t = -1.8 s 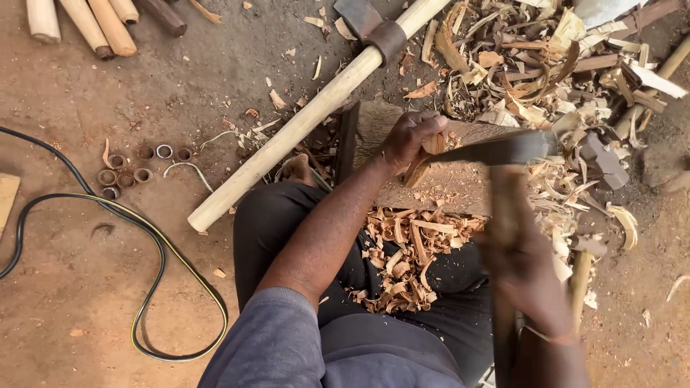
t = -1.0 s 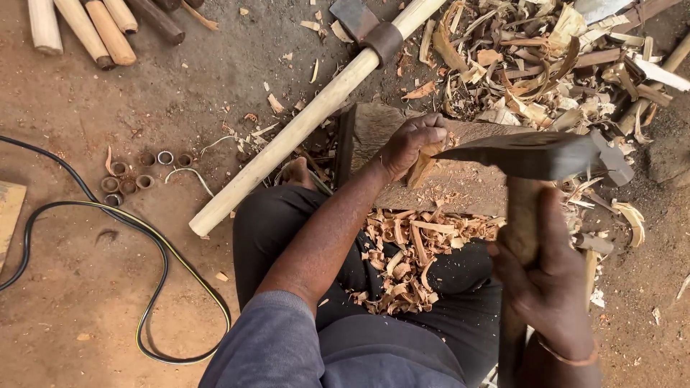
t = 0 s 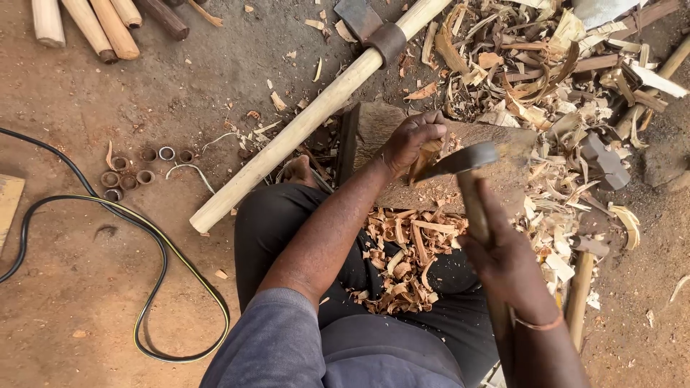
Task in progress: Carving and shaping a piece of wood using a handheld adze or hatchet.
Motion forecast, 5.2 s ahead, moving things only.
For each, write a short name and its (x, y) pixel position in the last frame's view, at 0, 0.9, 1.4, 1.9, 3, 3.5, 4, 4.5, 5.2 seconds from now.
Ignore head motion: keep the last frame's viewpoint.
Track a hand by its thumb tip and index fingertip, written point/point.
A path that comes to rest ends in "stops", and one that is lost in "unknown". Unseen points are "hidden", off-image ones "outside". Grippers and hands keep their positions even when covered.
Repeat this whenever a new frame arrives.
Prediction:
adze with wooden handle: (475, 210) (481, 215) (524, 212) (489, 219) (574, 225) (531, 216) (484, 208) (506, 214) (472, 231)
right hand: (462, 243)/(483, 182) (464, 248)/(493, 185) (494, 241)/(547, 176) (477, 251)/(510, 186) (531, 251)/(629, 194) (504, 243)/(575, 180) (477, 243)/(515, 180) (485, 241)/(535, 180) (455, 252)/(485, 203)

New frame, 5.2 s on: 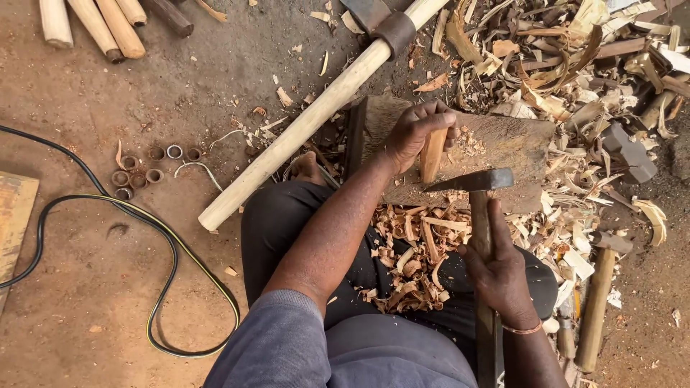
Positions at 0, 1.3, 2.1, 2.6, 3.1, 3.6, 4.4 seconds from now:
adze with wooden handle: (482, 228) (485, 214) (560, 224) (471, 228) (582, 226) (582, 226) (591, 248)
short faceted piece of wood: (432, 152) (432, 150) (433, 152) (429, 156) (439, 139) (435, 137) (451, 156)
left hand: (450, 115)/(451, 122) (449, 130)/(450, 133) (450, 124)/(452, 127) (442, 124)/(449, 123) (446, 111)/(448, 111) (442, 105)/(441, 105) (472, 126)/(468, 131)
right hand: (463, 250)/(496, 200) (474, 244)/(506, 184) (524, 250)/(606, 189) (455, 241)/(501, 187) outside/(529, 357) outside/(561, 312) (543, 271)/(620, 208)

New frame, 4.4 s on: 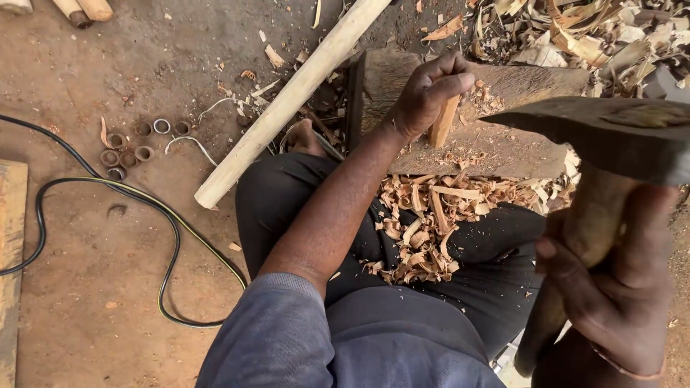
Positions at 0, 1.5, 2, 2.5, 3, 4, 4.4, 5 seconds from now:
adze with wooden handle: (593, 221) (580, 224) (548, 206) (560, 215) (530, 203) (496, 198) (505, 194) (564, 196)
left hand: (468, 81)/(464, 86) (463, 87)/(450, 92) (459, 77)/(449, 84) (453, 73)/(452, 84) (454, 77)/(454, 91) (462, 75)/(461, 76) (469, 82)/(467, 80) (464, 81)/(457, 85)
right hand: (539, 246)/(632, 175) (522, 240)/(608, 163) (504, 225)/(555, 153) (516, 231)/(579, 158) (502, 229)/(560, 152) (473, 217)/(516, 162) (490, 221)/(524, 157) (526, 221)/(604, 151)

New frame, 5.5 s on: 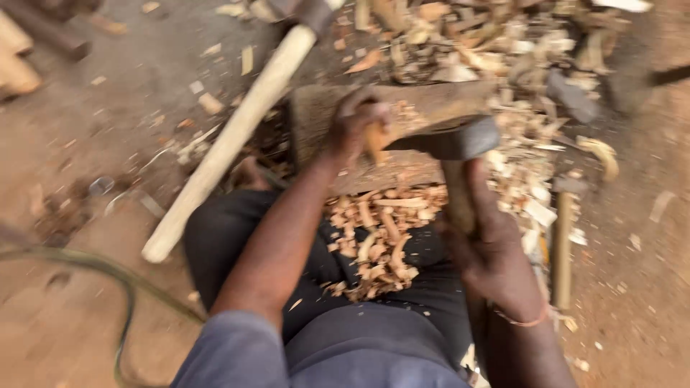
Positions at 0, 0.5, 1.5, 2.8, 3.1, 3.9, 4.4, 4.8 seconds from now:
adze with wooden handle: (460, 203) (442, 205) (503, 199) (436, 191) (471, 188) (436, 158) (440, 162) (446, 166)
short faceted piece of wood: (374, 138) (378, 129) (393, 132) (388, 112) (386, 114) (386, 142) (379, 153) (368, 154)
left hand: (381, 108)/(380, 107) (374, 96)/(376, 95) (410, 107)/(407, 111) (413, 98)/(392, 96) (409, 91)/(390, 87) (407, 146)/(382, 125) (395, 157)/(382, 138) (370, 164)/(361, 153)
right hand: (446, 229)/(467, 164) (425, 219)/(442, 162) (479, 228)/(525, 161) (436, 216)/(453, 159) (454, 213)/(478, 153) (424, 175)/(446, 120) (426, 179)/(453, 127) (428, 178)/(462, 128)

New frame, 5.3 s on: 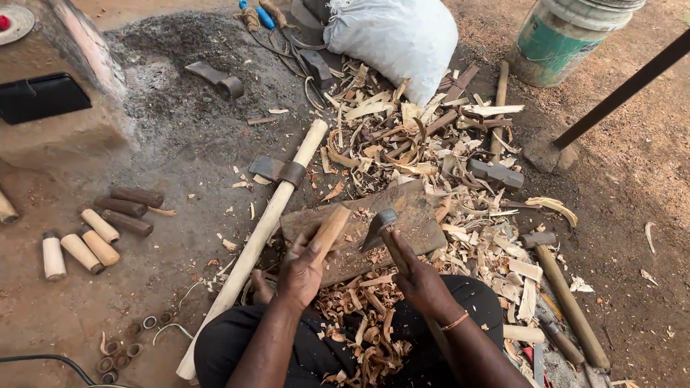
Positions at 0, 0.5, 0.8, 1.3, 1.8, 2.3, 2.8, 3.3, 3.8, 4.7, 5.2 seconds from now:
adze with wooden handle: (399, 257) (397, 264) (400, 266) (409, 263) (417, 264) (400, 268) (390, 260) (400, 254) (418, 249) (390, 258) (389, 263)
short faceted piece of wood: (328, 234) (342, 229) (332, 226) (326, 237) (341, 235) (342, 248) (348, 251) stops
left hand: (316, 243)/(320, 222) (326, 236)/(341, 223) (315, 228)/(338, 219) (298, 225)/(338, 231) (328, 221)/(345, 214) (339, 225)/(343, 228) (352, 224)/(351, 230) stops
right hand: (395, 279)/(397, 231) (395, 291)/(398, 239) (394, 292)/(399, 241) (405, 287)/(407, 236) (411, 286)/(417, 236) (409, 296)/(390, 244) (395, 294)/(378, 235) (406, 290)/(387, 230) (408, 290)/(395, 229) (397, 289)/(385, 229) (401, 292)/(381, 234)

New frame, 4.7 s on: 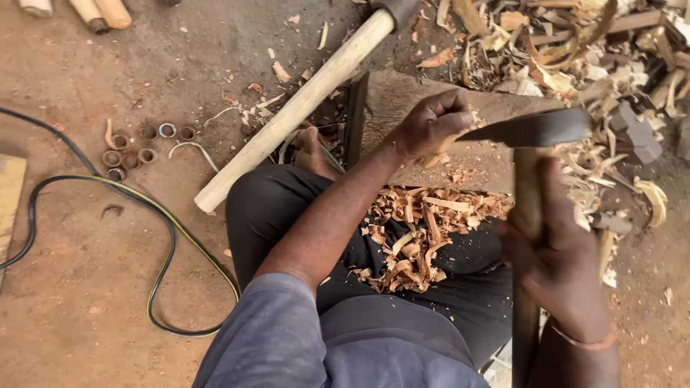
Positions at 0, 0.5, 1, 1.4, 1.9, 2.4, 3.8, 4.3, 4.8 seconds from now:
adze with wooden handle: (528, 199) (521, 205) (498, 207) (490, 204) (500, 204) (494, 207) (599, 215) (576, 218) (478, 212)
short faceted piece of wood: (438, 144) (437, 144) (436, 142) (438, 143) (441, 140) (428, 145) (429, 137) (424, 135) (420, 134)
left hand: (466, 120)/(453, 123) (465, 117)/(453, 120) (456, 111)/(447, 115) (459, 112)/(449, 118) (461, 109)/(453, 116) (456, 108)/(449, 115) (451, 101)/(443, 112) (442, 99)/(435, 110) (433, 83)/(432, 105)
right hand: (505, 235)/(558, 164) (503, 237)/(552, 169) (487, 239)/(518, 179) (475, 233)/(512, 169) (488, 236)/(530, 169) (480, 237)/(514, 169) (537, 239)/(629, 173) (510, 229)/(565, 161) (461, 236)/(494, 185)

